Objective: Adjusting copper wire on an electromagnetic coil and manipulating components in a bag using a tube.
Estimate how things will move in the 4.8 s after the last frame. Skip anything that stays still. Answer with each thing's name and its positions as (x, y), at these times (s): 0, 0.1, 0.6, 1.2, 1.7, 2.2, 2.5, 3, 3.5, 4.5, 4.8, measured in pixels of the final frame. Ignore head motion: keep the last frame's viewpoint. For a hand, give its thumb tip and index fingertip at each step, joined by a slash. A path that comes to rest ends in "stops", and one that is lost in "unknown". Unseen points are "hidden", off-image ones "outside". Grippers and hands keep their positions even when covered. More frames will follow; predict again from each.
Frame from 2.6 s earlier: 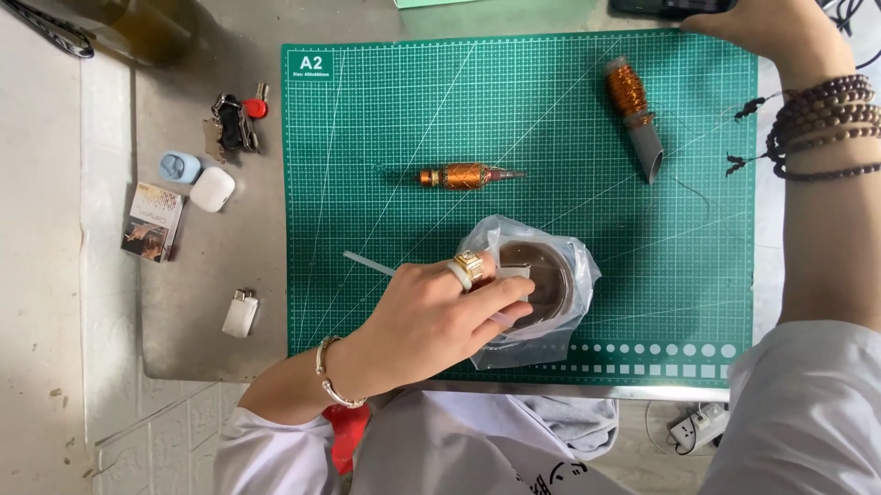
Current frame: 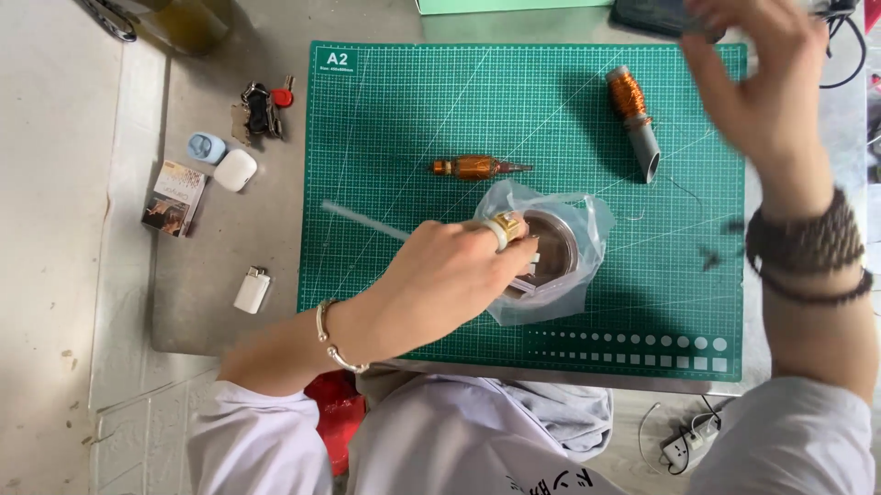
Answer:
dark lidded tumbler in clear plastic bag: (542, 256) (542, 256) (542, 268) (548, 268) (525, 261) (537, 257) (539, 259) (550, 273) (558, 263) (534, 366) (517, 453)
translucent plastic straw: (406, 237) (410, 227) (426, 219) (474, 251) (389, 263) (439, 249) (481, 246) (553, 278) (558, 319) (564, 367) outside
left hand: (492, 248)/(494, 264) (493, 244)/(488, 271) (525, 247)/(517, 238) (551, 278)/(540, 261) (272, 239)/(453, 284) (382, 216)/(496, 286) (438, 214)/(534, 273) (571, 254)/(586, 286) (570, 228)/(580, 205) (469, 424)/(476, 292) (455, 483)/(470, 366)
right hand: (695, 49)/(677, 47) (673, 116)/(650, 120) (553, 261)/(551, 245) (557, 266)/(557, 250) (551, 281)/(546, 263) (563, 284)/(553, 259) (562, 285)/(549, 259) (570, 287)/(573, 270) (597, 286)/(582, 241) (515, 345)/(509, 294) (540, 388)/(523, 349)

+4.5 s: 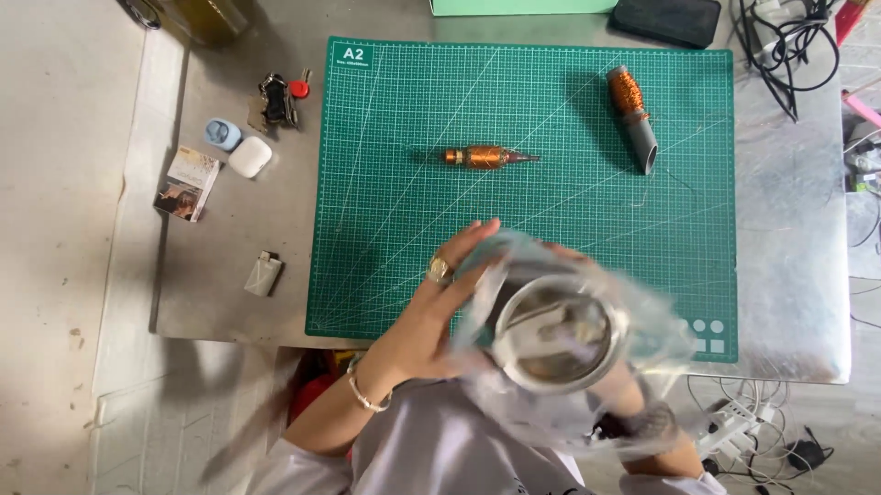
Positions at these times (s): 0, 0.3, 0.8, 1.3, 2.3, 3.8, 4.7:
dark lidded tumbler in clear plastic bag: (553, 334) (538, 417) (540, 479) (580, 428) (561, 321) (536, 293) (533, 293)
translucent plastic straw: (584, 333) (551, 486) outside outside (593, 383) (559, 339) (557, 338)
left hand: (499, 380)/(506, 256) (485, 437)/(498, 327) outside/(514, 430) (521, 447)/(566, 354) (523, 308)/(524, 194) (493, 289)/(505, 212) (488, 290)/(505, 215)
right hand: (530, 322)/(526, 272) (555, 361)/(539, 323) (601, 474)/(571, 432) (608, 372)/(564, 330) (576, 266)/(537, 257) (549, 248)/(540, 230) (554, 252)/(538, 233)

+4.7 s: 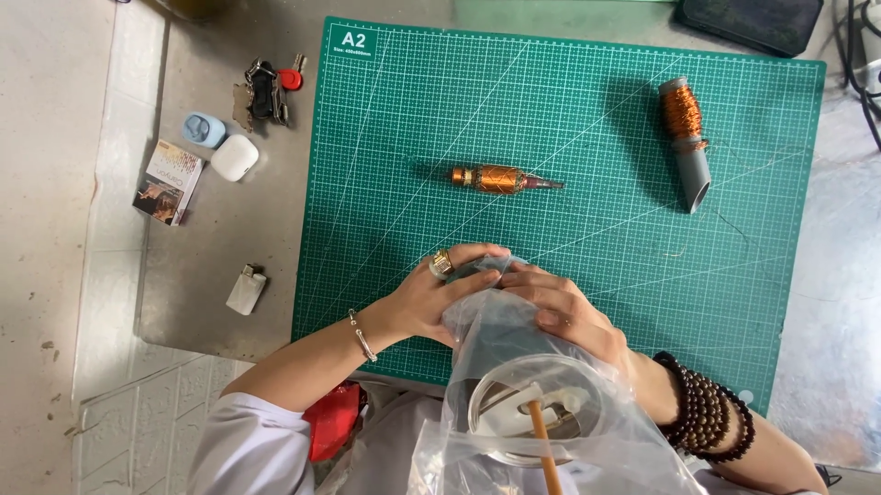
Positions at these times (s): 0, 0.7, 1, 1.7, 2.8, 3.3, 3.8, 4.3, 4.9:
dark lidded tumbler in clear plastic bag: (526, 378) (527, 375) (524, 394) (441, 420) hidden (144, 56) (114, 76) (143, 106) (143, 106)
translucent plastic straw: (545, 448) (545, 442) (542, 457) (441, 424) hidden hidden hidden hidden hidden
left hand: (476, 357)/(504, 272) (477, 353)/(504, 270) (476, 373)/(506, 286) outside/(453, 320) unknown
right hand: (554, 341)/(535, 325) (553, 332)/(534, 318) (545, 351)/(532, 336) (454, 416)/(446, 338) (569, 226)/(578, 196) (589, 232)/(598, 207) (547, 195)/(548, 163) (517, 185)/(514, 170) (532, 189)/(526, 188)

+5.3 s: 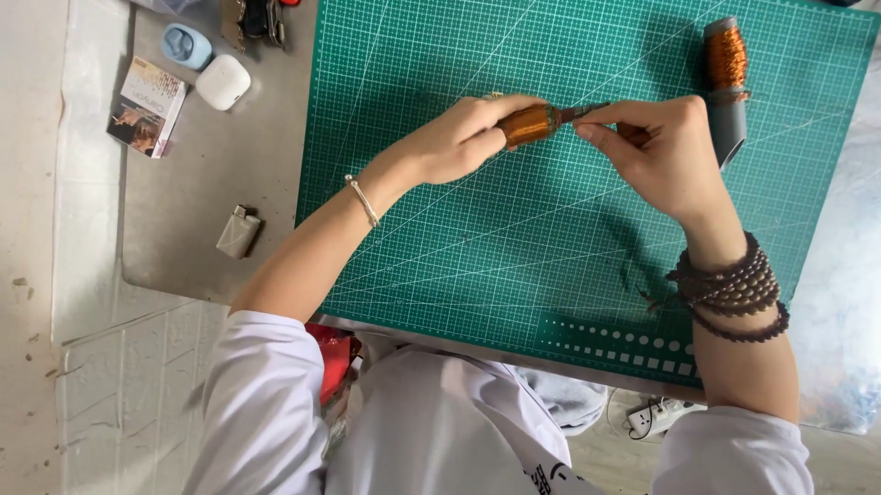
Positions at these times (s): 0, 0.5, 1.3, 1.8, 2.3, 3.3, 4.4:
copper-wound motor armature: (526, 125) (525, 123) (513, 119) (506, 114) (508, 114) (511, 112) (574, 205)
left hand: (512, 127)/(547, 108) (509, 128)/(543, 110) (504, 136)/(530, 116) (499, 131)/(525, 110) (499, 132)/(523, 109) (491, 135)/(526, 100) (548, 220)/(572, 164)
right hand: (581, 128)/(579, 124) (593, 123)/(592, 126) (661, 97)/(656, 111) (783, 60)/(782, 92) outside (560, 128)/(565, 83) (598, 158)/(598, 160)

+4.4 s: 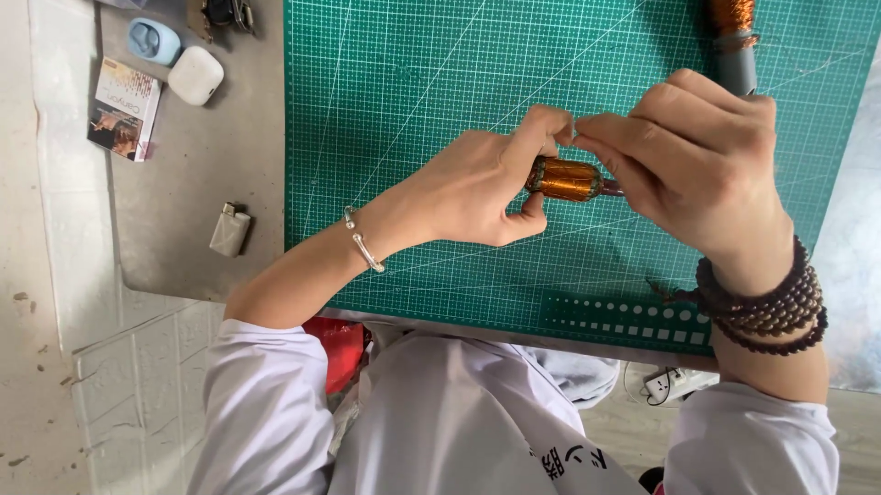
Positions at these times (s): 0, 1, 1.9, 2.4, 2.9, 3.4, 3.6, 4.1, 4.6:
copper-wound motor armature: (567, 180) (562, 156) (568, 176) (581, 207) (540, 121) (520, 100) (520, 101) (515, 117) (509, 116)
left hand: (540, 198)/(561, 136) (529, 172)/(556, 115) (541, 203)/(560, 139) (537, 217)/(582, 167) (513, 136)/(525, 85) (489, 119)/(504, 67) (491, 119)/(509, 74) (504, 138)/(511, 113) (497, 130)/(503, 112)
right hand: (586, 128)/(587, 130) (627, 144)/(649, 133) (597, 129)/(589, 162) (582, 132)/(583, 139) (564, 125)/(551, 132) (522, 146)/(508, 151) (518, 153)/(511, 161) (511, 163)/(514, 176) (511, 163)/(508, 176)

